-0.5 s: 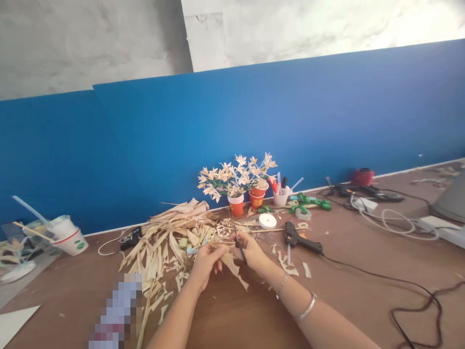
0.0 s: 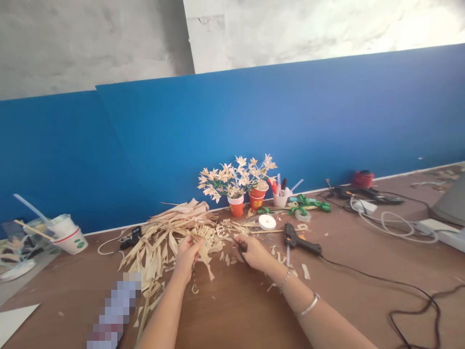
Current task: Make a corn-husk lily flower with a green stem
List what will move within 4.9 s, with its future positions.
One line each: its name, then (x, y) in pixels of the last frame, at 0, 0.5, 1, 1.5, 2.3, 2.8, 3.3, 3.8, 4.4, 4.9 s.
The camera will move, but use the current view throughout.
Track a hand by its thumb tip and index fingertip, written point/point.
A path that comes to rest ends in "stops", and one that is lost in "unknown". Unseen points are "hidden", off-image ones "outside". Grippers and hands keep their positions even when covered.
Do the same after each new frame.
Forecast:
black-handled scissors: (240, 246) (242, 241) (241, 241) (229, 253) (199, 265) (214, 259) (214, 259) (214, 259) hidden hidden
left hand: (204, 239)/(201, 236) (192, 238)/(191, 237) (217, 245)/(218, 251) (227, 251)/(234, 250) (199, 245)/(201, 259) (200, 248)/(199, 260) (220, 257)/(229, 251) (223, 258)/(232, 253) (224, 254)/(227, 258) (224, 253)/(227, 260)
right hand: (238, 255)/(235, 249) (239, 245)/(237, 241) (234, 244)/(237, 243) (231, 268)/(222, 245) (239, 256)/(238, 258) (235, 256)/(236, 257) (237, 256)/(236, 255) (236, 253)/(234, 256) stops

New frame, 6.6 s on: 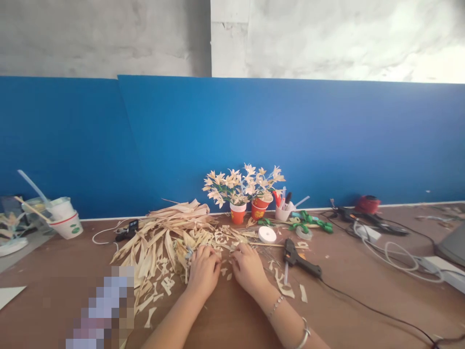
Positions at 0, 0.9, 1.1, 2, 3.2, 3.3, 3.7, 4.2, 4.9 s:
left hand: (217, 263)/(219, 267) (214, 259)/(220, 261) (217, 264)/(225, 263) (219, 260)/(222, 266) (219, 273)/(223, 274) (218, 271)/(222, 273) (219, 261)/(223, 264) stops
right hand: (236, 259)/(232, 262) (228, 268)/(225, 270) (230, 262)/(226, 265) (233, 259)/(230, 263) (237, 260)/(231, 263) (236, 261)/(229, 264) (231, 259)/(229, 266) (229, 258)/(226, 257) (235, 259)/(232, 262)

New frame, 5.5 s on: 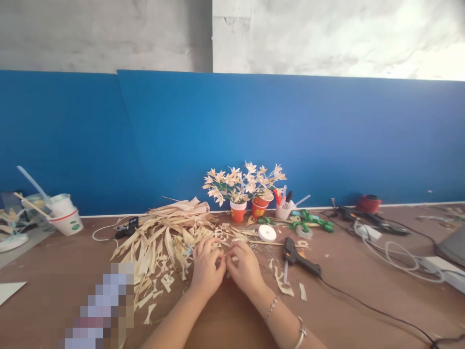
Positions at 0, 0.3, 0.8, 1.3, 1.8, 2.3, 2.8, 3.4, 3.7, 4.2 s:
left hand: (220, 256)/(223, 263) (218, 258)/(219, 265) (214, 268)/(224, 266) (214, 268)/(226, 265) (220, 260)/(224, 263) (220, 258)/(222, 264) stops
right hand: (231, 256)/(228, 261) (240, 257)/(236, 261) (235, 270)/(232, 274) (232, 266)/(229, 270) (233, 261)/(227, 263) (232, 258)/(229, 261) (232, 257)/(228, 260) (234, 261)/(233, 265) (234, 260)/(231, 263) (233, 260)/(227, 262)

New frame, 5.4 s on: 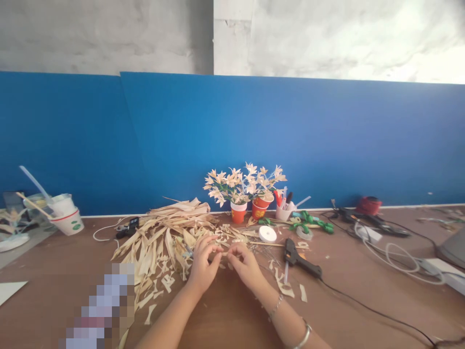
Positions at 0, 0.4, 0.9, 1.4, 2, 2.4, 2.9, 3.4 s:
left hand: (217, 253)/(221, 253) (220, 254)/(223, 257) (221, 256)/(224, 263) (220, 253)/(223, 257) (218, 256)/(220, 263) (220, 257)/(225, 261) (220, 259)/(222, 266) (222, 253)/(225, 255)

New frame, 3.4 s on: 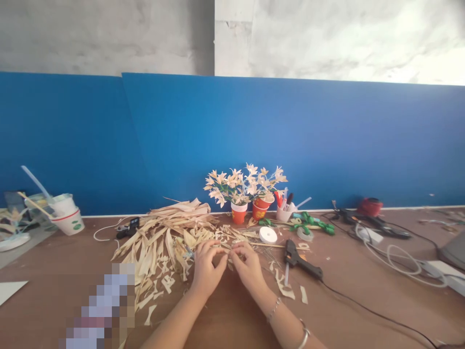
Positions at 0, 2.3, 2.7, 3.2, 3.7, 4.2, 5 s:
small stack of corn husk petals: (229, 251) hidden (213, 251) stops
right hand: (232, 252)/(230, 260) (211, 268)/(213, 265) (214, 269)/(213, 265) (213, 271)/(213, 267) stops

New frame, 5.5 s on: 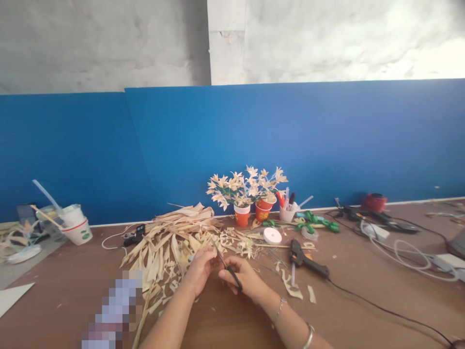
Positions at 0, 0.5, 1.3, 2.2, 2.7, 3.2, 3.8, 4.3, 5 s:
black-handled scissors: (227, 268) (229, 268) (228, 266) (228, 265) (228, 267) (228, 270) (228, 277) (226, 265) (225, 267)
small stack of corn husk petals: (217, 251) (215, 251) (215, 249) (218, 251) (217, 252) (215, 254) (206, 254) (215, 252) (218, 253)
left hand: (217, 253)/(216, 255) (216, 255)/(214, 257) (216, 247)/(213, 246) (218, 248)/(216, 251) (217, 250)/(215, 251) (215, 253)/(213, 253) (208, 249)/(202, 251) (213, 248)/(212, 249) (218, 250)/(216, 253)

